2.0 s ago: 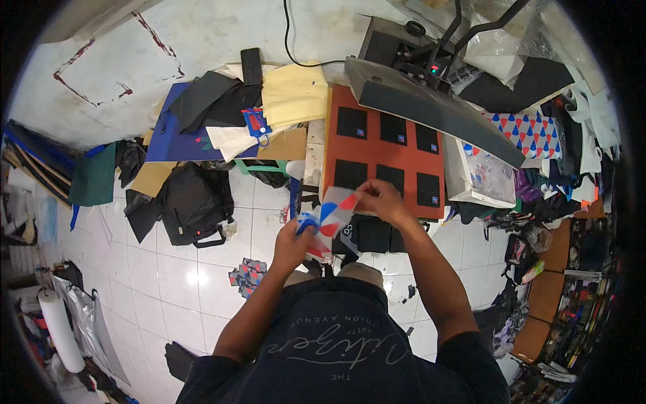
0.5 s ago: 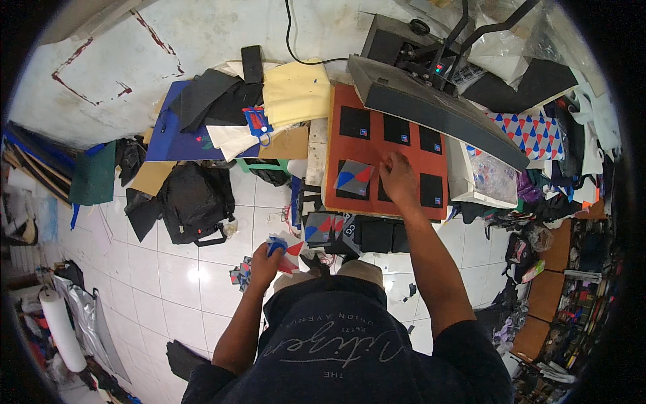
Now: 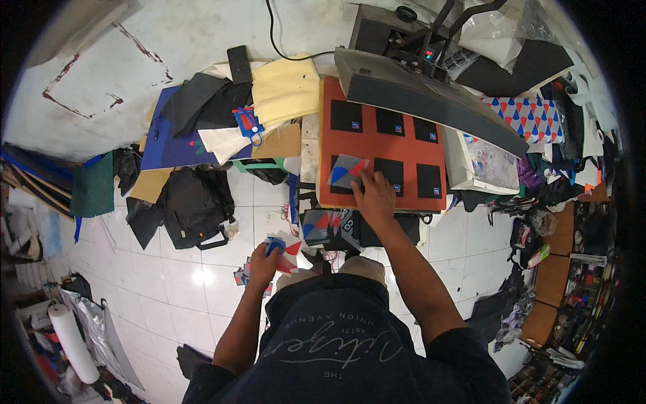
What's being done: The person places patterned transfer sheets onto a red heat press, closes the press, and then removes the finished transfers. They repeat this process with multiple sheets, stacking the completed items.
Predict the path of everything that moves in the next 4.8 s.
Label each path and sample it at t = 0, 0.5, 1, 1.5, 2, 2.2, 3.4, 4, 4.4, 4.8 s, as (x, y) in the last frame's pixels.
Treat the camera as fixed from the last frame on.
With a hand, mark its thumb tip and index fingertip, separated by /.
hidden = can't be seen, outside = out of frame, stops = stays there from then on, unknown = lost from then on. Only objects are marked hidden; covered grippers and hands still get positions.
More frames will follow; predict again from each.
bunch of grey, red and blue transfer sheets: (284, 251) (283, 252) (282, 252) (282, 252) (282, 252) (282, 253) (279, 256) (314, 247) (338, 246) (357, 242)
left hand: (278, 249)/(277, 247) (277, 250)/(276, 249) (277, 250)/(275, 248) (277, 250)/(275, 249) (276, 250)/(275, 249) (276, 250)/(275, 249) (275, 253)/(275, 250) (313, 246)/(314, 240) (332, 246)/(333, 239) (356, 240)/(356, 231)
right hand: (354, 186)/(363, 172) (352, 189)/(363, 174) (352, 192)/(363, 176) (351, 191)/(363, 175) (351, 191)/(364, 174) (352, 191)/(364, 174) (358, 186)/(368, 177) (316, 254)/(327, 233) (343, 246)/(348, 233) (381, 231)/(381, 229)

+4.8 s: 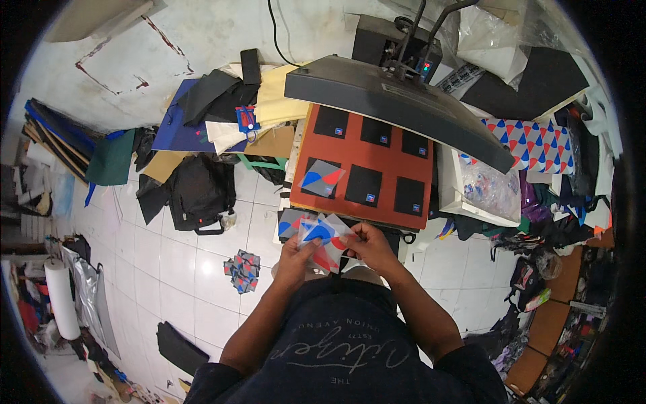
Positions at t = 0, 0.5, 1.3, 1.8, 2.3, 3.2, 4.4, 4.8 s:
grey transfer sheet with red and blue pattern: (334, 234) (345, 236) (363, 200) (362, 185) stops
left hand: (316, 242)/(319, 234) (324, 237)/(330, 233) (308, 238)/(312, 233) (300, 247)/(303, 242) stops
right hand: (344, 238)/(346, 237) (361, 237)/(361, 236) (382, 196)/(382, 197) (377, 181)/(382, 177) (381, 190)/(388, 177) (364, 205)/(374, 189) (384, 205)/(391, 193) (375, 201)/(384, 191)

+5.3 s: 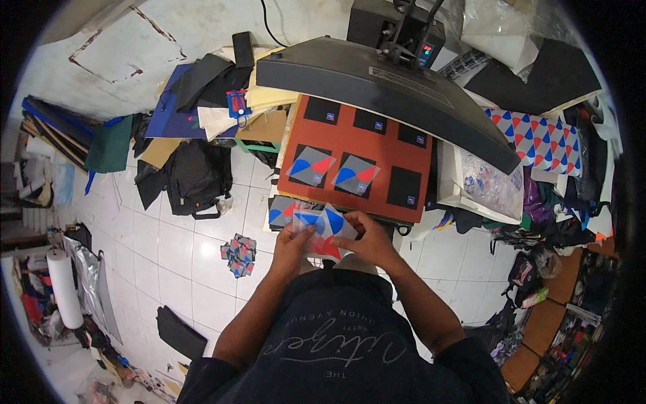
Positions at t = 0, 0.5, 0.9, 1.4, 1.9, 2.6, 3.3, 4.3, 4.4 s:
grey transfer sheet with red and blue pattern: (334, 229) (353, 233) (407, 208) (401, 180) (401, 182) (402, 187) stops
right hand: (335, 238)/(343, 219) (348, 245)/(355, 228) (412, 211)/(413, 202) (406, 179)/(413, 166) (402, 195)/(417, 183) (406, 202)/(420, 187) (405, 203)/(415, 192) stops

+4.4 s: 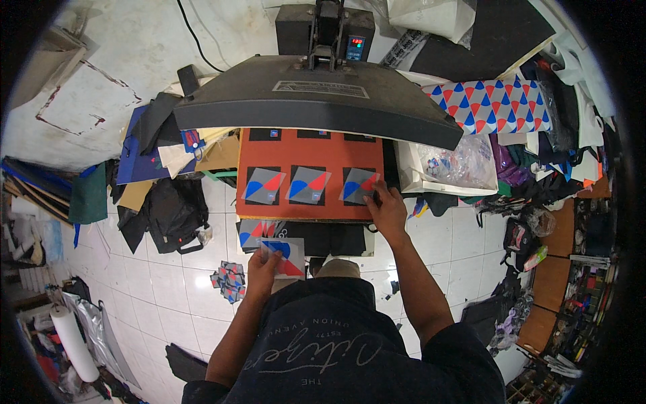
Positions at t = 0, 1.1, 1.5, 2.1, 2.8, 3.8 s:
bunch of grey, red and blue transfer sheets: (283, 258) (284, 257) (283, 257) (284, 257) (287, 254) (273, 242)
left hand: (278, 254)/(278, 249) (279, 254)/(280, 249) (279, 253)/(280, 250) (279, 254)/(280, 249) (282, 251)/(283, 246) (278, 239)/(279, 232)
right hand: (368, 200)/(376, 187) (370, 200)/(379, 184) (371, 200)/(379, 187) (370, 198)/(378, 187) (343, 222)/(351, 208) (313, 242)/(315, 236)

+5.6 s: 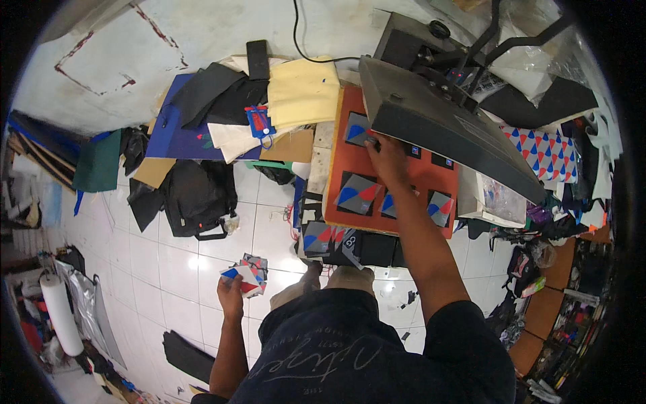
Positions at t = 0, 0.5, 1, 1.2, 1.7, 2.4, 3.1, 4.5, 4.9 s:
grey transfer sheet with red and blue pattern: (240, 280) (242, 278) (241, 278) (241, 278) (242, 275) (242, 274) (243, 274) (267, 253) (326, 250)
left hand: (240, 277)/(238, 272) (241, 276)/(240, 271) (241, 276)/(239, 271) (242, 276)/(240, 271) (242, 273)/(241, 269) (242, 272)/(241, 269) (243, 272)/(241, 268) (265, 251)/(266, 246) (315, 250)/(315, 244)
right hand: (369, 142)/(377, 133) (369, 143)/(377, 136) (388, 138)/(401, 131) (384, 141)/(394, 133) (370, 143)/(382, 137) (369, 143)/(382, 138) (371, 143)/(382, 138) (309, 251)/(313, 238) (347, 244)/(346, 237)

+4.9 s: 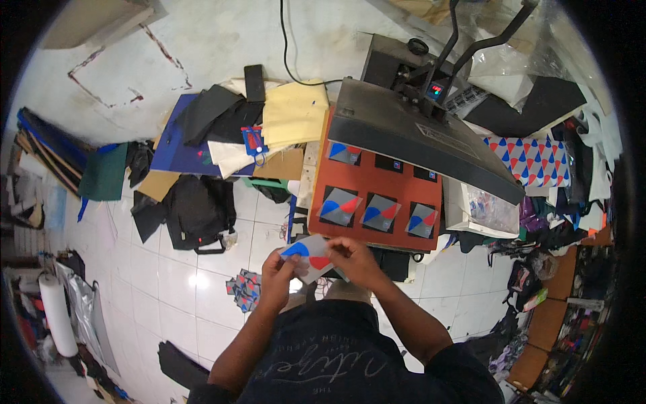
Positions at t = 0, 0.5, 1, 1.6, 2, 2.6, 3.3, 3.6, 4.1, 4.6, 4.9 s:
grey transfer sheet with red and blue pattern: (308, 258) (350, 245) (384, 193) (383, 157) stops
left hand: (297, 256)/(298, 251) (336, 254)/(334, 251) (338, 271)/(334, 266) (293, 329)/(289, 329) (297, 327)/(294, 328) (293, 327)/(291, 327) stops
right hand: (328, 252)/(328, 246) (369, 248)/(367, 245) (403, 194)/(404, 194) (398, 139)/(404, 135) (396, 157)/(404, 148) stops

